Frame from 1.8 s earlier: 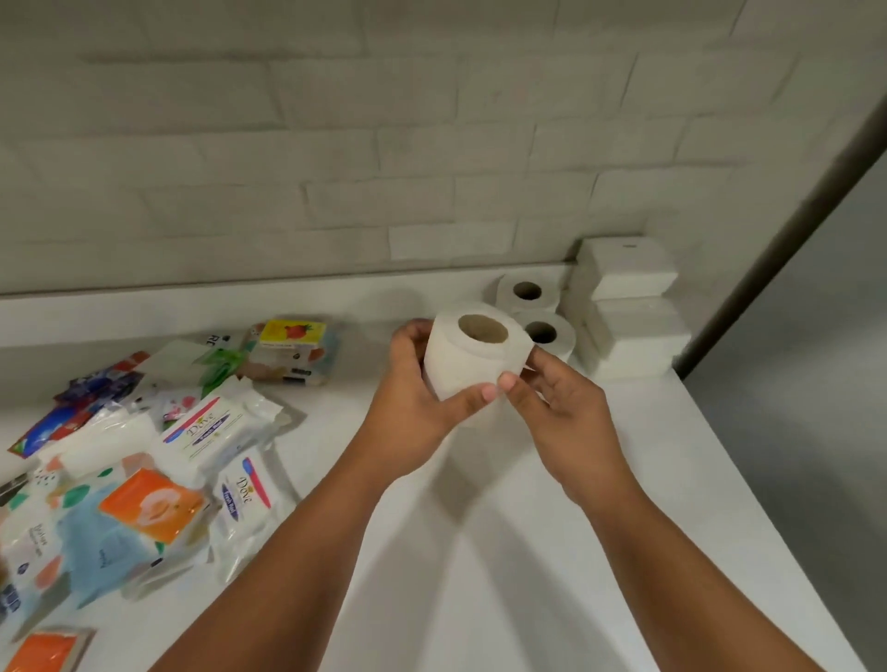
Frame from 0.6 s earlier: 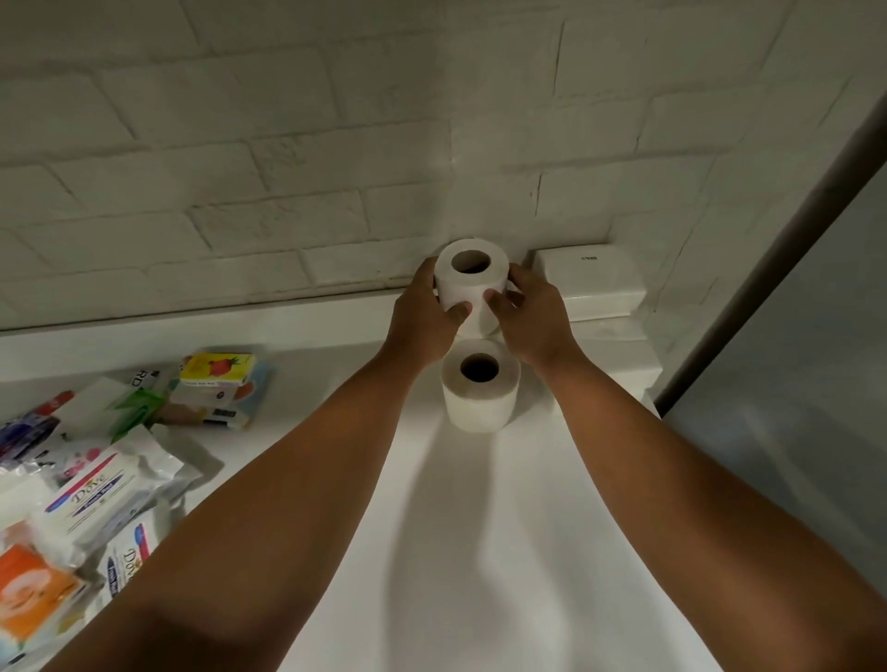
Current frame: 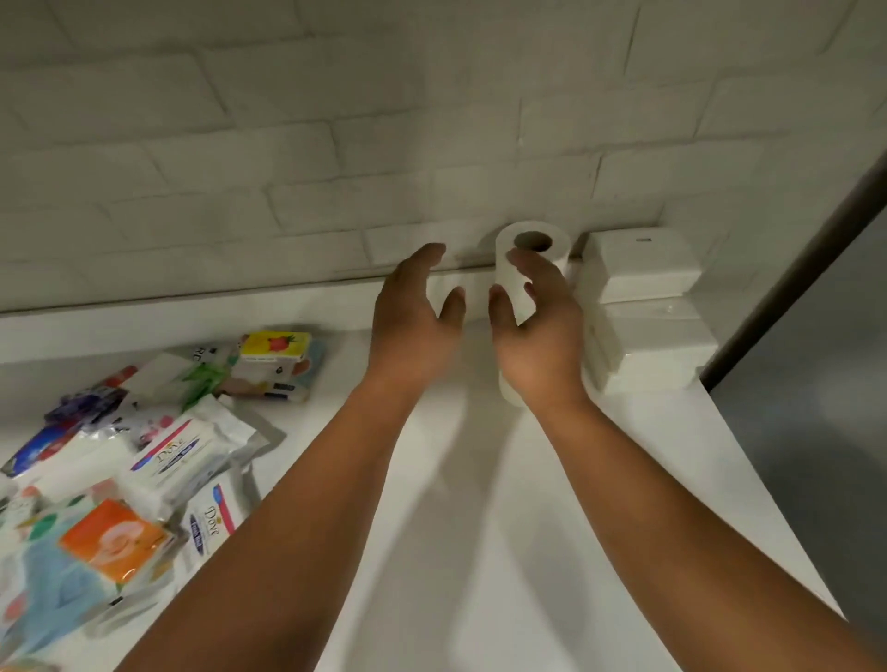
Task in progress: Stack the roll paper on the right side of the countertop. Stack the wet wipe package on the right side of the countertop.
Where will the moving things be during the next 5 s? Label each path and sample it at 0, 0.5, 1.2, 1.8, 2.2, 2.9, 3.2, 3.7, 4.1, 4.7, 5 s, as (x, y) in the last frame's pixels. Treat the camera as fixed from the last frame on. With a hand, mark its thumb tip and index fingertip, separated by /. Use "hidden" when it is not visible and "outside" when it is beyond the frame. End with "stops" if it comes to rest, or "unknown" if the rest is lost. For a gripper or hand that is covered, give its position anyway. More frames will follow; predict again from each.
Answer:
white toilet paper roll: hidden outside outside outside outside (487, 344) (529, 310) (538, 312) stops
left hand: (456, 293)/(441, 247) (112, 438)/(102, 394) outside outside (51, 545)/(6, 450) (498, 382)/(481, 303) (541, 343)/(519, 274) (546, 363)/(517, 292) (547, 376)/(514, 299) (428, 375)/(402, 319) (244, 442)/(242, 399)
right hand: (500, 288)/(511, 255) (173, 420)/(178, 381) outside outside (61, 529)/(79, 449) (502, 361)/(520, 305) (545, 319)/(553, 286) (548, 334)/(562, 293) (546, 338)/(563, 294) (508, 355)/(538, 308) (283, 427)/(293, 387)

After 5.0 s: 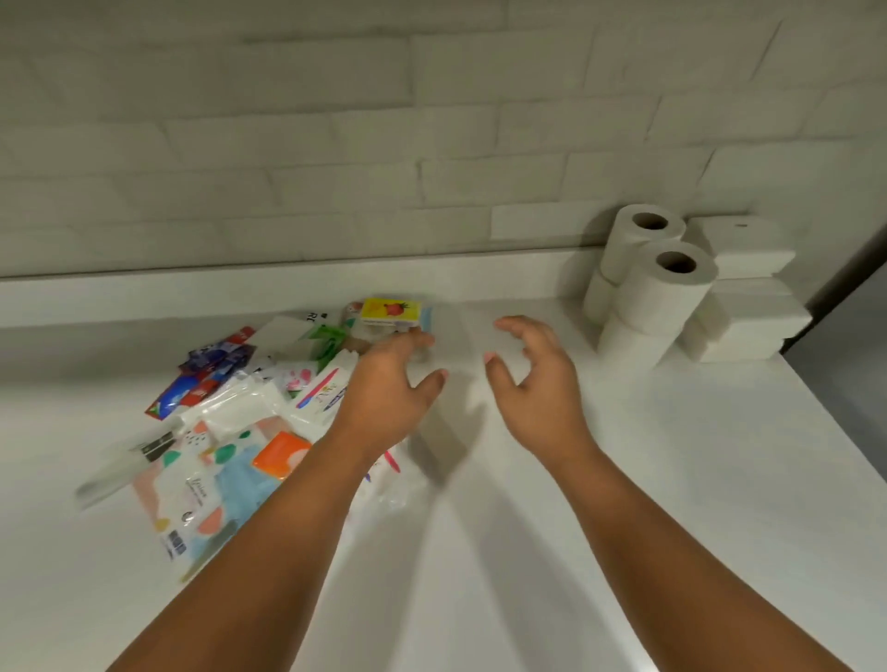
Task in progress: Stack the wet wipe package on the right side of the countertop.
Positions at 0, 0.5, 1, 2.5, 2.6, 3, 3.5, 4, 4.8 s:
white Dove wipes pack: (327, 389) (335, 391) (364, 378) (522, 307) (522, 305) (521, 303) (526, 313) stops
left hand: (443, 374)/(433, 339) (342, 435)/(303, 384) (357, 423)/(331, 361) (517, 324)/(493, 295) (518, 321)/(493, 293) (520, 323)/(486, 289) (429, 387)/(419, 357) (363, 465)/(352, 418) (393, 479)/(395, 443)
right hand: (493, 357)/(496, 325) (342, 400)/(355, 370) (377, 369)/(390, 351) (537, 326)/(544, 320) (541, 326)/(548, 317) (539, 324)/(553, 303) (459, 385)/(465, 364) (373, 492)/(411, 434) (385, 524)/(417, 450)

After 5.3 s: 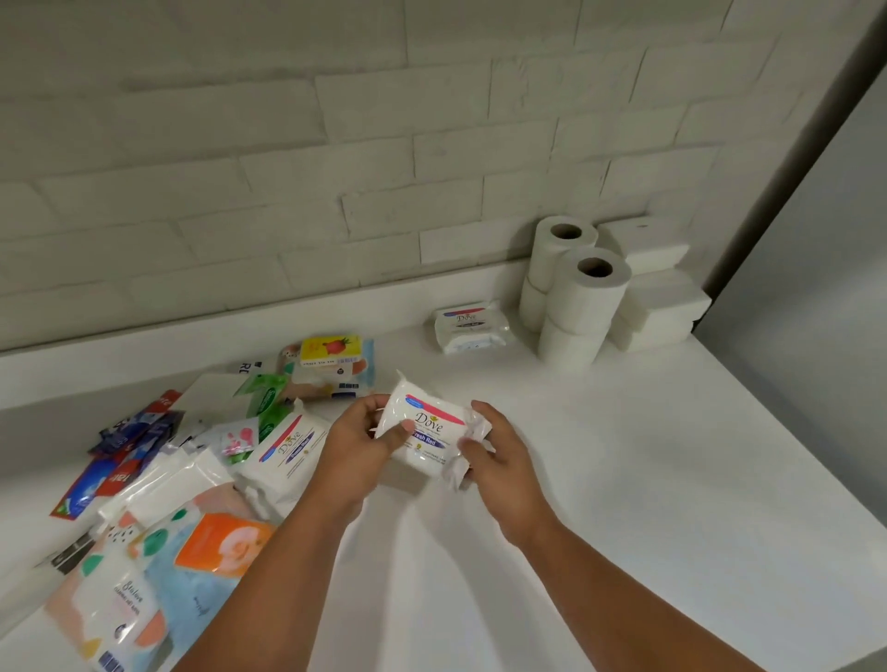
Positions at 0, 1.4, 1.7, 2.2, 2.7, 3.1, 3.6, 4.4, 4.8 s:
white Dove wipes pack: (430, 428) (469, 307) stops
white Dove wipes pack: (290, 449) (290, 449) (290, 449) (290, 449) (304, 440) (308, 441) (313, 440) (395, 389) (454, 329)
left hand: (411, 425)/(399, 405) (451, 315)/(447, 313) (453, 315)/(446, 314) (419, 359)/(399, 342) (291, 454)/(265, 427) (302, 475)/(266, 440) (311, 475)/(271, 425) (360, 393)/(366, 391) (419, 328)/(425, 330)
right hand: (462, 445)/(471, 406) (488, 315)/(481, 306) (487, 317)/(484, 304) (460, 365)/(473, 335) (353, 452)/(358, 419) (318, 446)/(333, 406) (309, 427)/(312, 424) (416, 372)/(407, 374) (495, 320)/(472, 323)

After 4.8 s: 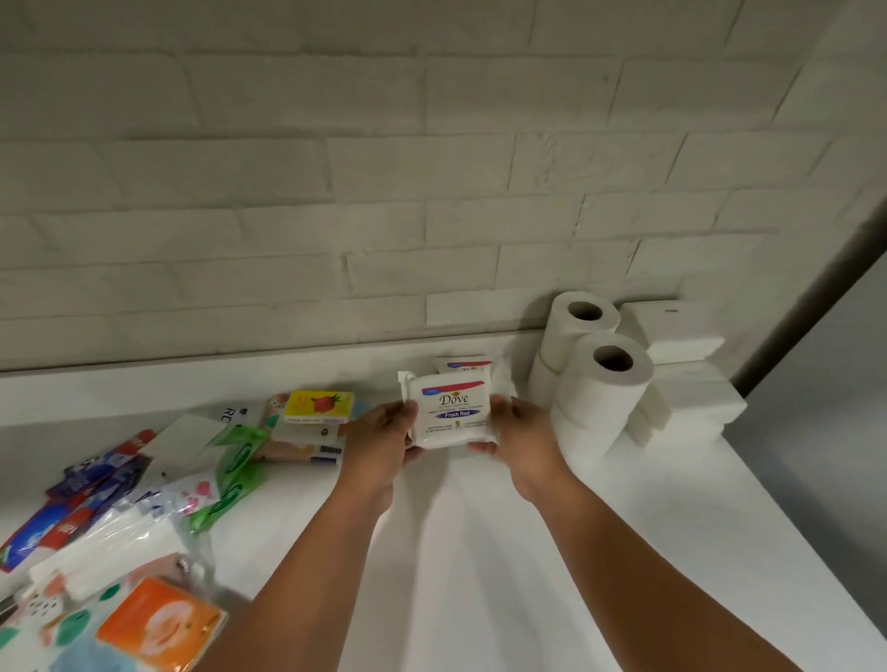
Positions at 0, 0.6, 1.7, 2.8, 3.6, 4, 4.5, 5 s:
white Dove wipes pack: (450, 406) (483, 406) (480, 449) stops
white Dove wipes pack: hidden hidden hidden hidden hidden hidden outside (140, 670)
orange pocket tissue pack: (161, 626) (161, 626) (161, 626) (161, 626) (161, 626) (161, 626) (80, 668) outside
pastel patterned wipes pack: (101, 610) (101, 610) (101, 610) (101, 610) (101, 610) (101, 610) (86, 599) (53, 597)
clear plastic tissue packet: (111, 554) (111, 554) (111, 554) (111, 554) (130, 532) (98, 548) (111, 575) (111, 575)
left hand: (411, 403)/(418, 405) (456, 409)/(466, 403) (436, 453)/(425, 436) (55, 599)/(60, 563) (112, 557)/(94, 511) (26, 575)/(27, 549) outside/(45, 622) outside
right hand: (496, 404)/(470, 404) (523, 405)/(514, 413) (475, 456)/(489, 423) (139, 580)/(166, 531) (139, 546)/(167, 517) (103, 568)/(119, 553) (134, 624)/(147, 581) outside/(164, 629)

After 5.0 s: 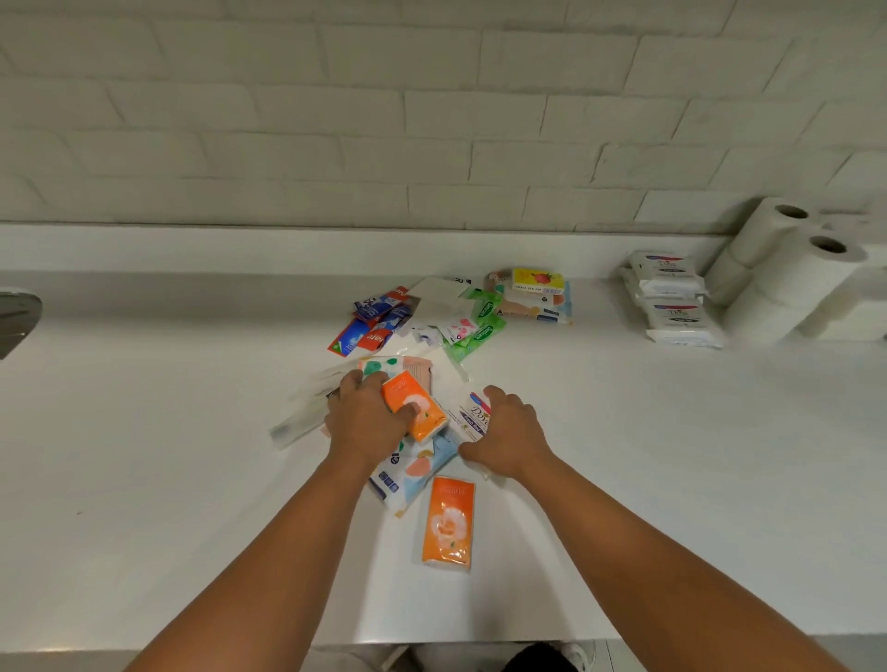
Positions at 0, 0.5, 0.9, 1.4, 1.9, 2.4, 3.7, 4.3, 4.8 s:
white Dove wipes pack: (474, 416) (531, 382) (619, 339) (681, 303) (673, 304) (681, 307) stops
pastel patterned wipes pack: (531, 299) (531, 299) (531, 299) (531, 299) (531, 299) (531, 299) (461, 313) (410, 315) (404, 322)
yellow pocket tissue pack: (538, 278) (538, 278) (538, 278) (538, 278) (538, 278) (538, 278) (473, 297) (417, 296) (403, 303)
orange pocket tissue pack: (414, 405) (387, 416) stops
green sachets: (478, 323) (478, 323) (478, 323) (478, 323) (478, 323) (478, 323) (431, 319) (371, 328) (369, 328)
blue and red sachets: (374, 320) (374, 320) (374, 320) (374, 320) (374, 320) (374, 320) (323, 336) (256, 338) (256, 338)
left hand: (414, 401)/(379, 372) (518, 368)/(495, 350) (603, 341)/(589, 328) (668, 303)/(660, 302) (664, 300)/(663, 303) (598, 278)/(582, 269) (437, 328)/(425, 310) (378, 332)/(367, 311) (377, 332)/(367, 314)
right hand: (456, 448)/(482, 396) (525, 419)/(547, 349) (624, 369)/(658, 322) (715, 309)/(717, 302) (700, 309)/(695, 307) (642, 298)/(640, 281) (487, 318)/(481, 300) (423, 300)/(432, 278) (407, 302)/(415, 296)

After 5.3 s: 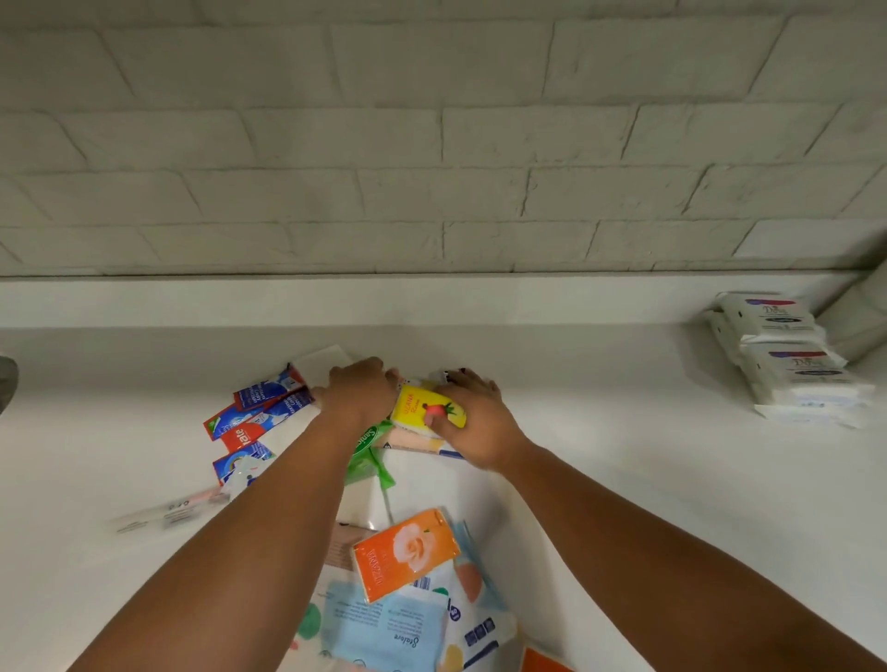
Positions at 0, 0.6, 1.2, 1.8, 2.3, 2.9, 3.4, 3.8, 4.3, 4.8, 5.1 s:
pastel patterned wipes pack: (423, 435) (443, 390) (515, 374) (647, 378) (652, 353) (653, 339) (649, 347) stops
yellow pocket tissue pack: (427, 410) (435, 422) (435, 448) stops
pastel patterned wipes pack: (468, 610) (468, 610) (468, 610) (468, 610) (468, 610) (468, 610) (468, 610) (468, 610) (456, 617) (462, 608) (486, 574)
left hand: (390, 366)/(381, 383) (398, 361)/(396, 378) (459, 348)/(462, 346) (630, 393)/(582, 351) (644, 369)/(624, 354) (646, 370)/(631, 341) (558, 420)/(558, 390) (431, 547)/(440, 519) outside outside outside
right hand: (431, 413)/(430, 389) (459, 385)/(475, 355) (546, 383)/(546, 385) (693, 387)/(694, 373) (670, 385)/(683, 351) (675, 375)/(687, 340) (610, 420)/(612, 380) (500, 555)/(501, 498) (474, 652)/(479, 591) (494, 622)/(466, 600) (540, 589)/(520, 593)

